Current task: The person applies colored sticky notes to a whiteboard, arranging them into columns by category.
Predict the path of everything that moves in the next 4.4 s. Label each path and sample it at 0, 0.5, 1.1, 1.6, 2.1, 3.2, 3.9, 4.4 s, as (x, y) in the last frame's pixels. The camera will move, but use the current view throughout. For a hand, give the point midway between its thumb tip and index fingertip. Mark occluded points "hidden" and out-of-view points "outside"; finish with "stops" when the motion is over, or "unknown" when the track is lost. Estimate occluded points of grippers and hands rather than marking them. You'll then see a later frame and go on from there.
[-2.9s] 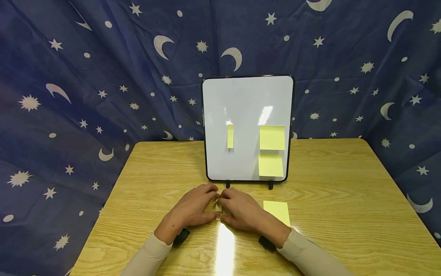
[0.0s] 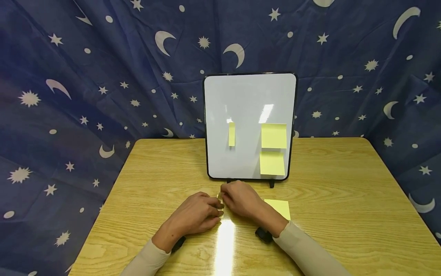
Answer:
narrow yellow sticky note: (220, 202) (220, 196) (219, 194) (220, 192) (222, 176) (228, 163) (231, 158) (231, 159)
right hand: (222, 197) (222, 192) (222, 188) (221, 187) (224, 178) (232, 167) (235, 164) (234, 164)

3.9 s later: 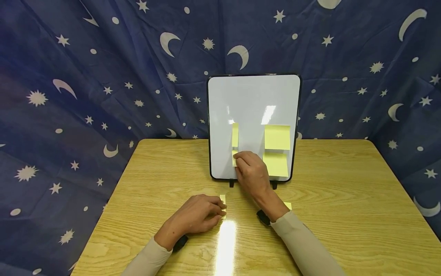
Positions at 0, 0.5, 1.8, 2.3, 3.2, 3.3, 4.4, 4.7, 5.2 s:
left hand: (223, 216) (223, 216) (223, 215) (223, 214) (223, 211) (223, 210) (225, 194) (227, 183) (230, 173)

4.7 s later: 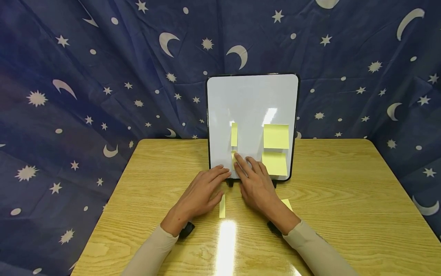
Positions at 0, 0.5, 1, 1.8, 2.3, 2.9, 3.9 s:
left hand: (226, 183) (229, 173) (232, 169) (236, 167) (233, 167) (231, 167) (228, 168)

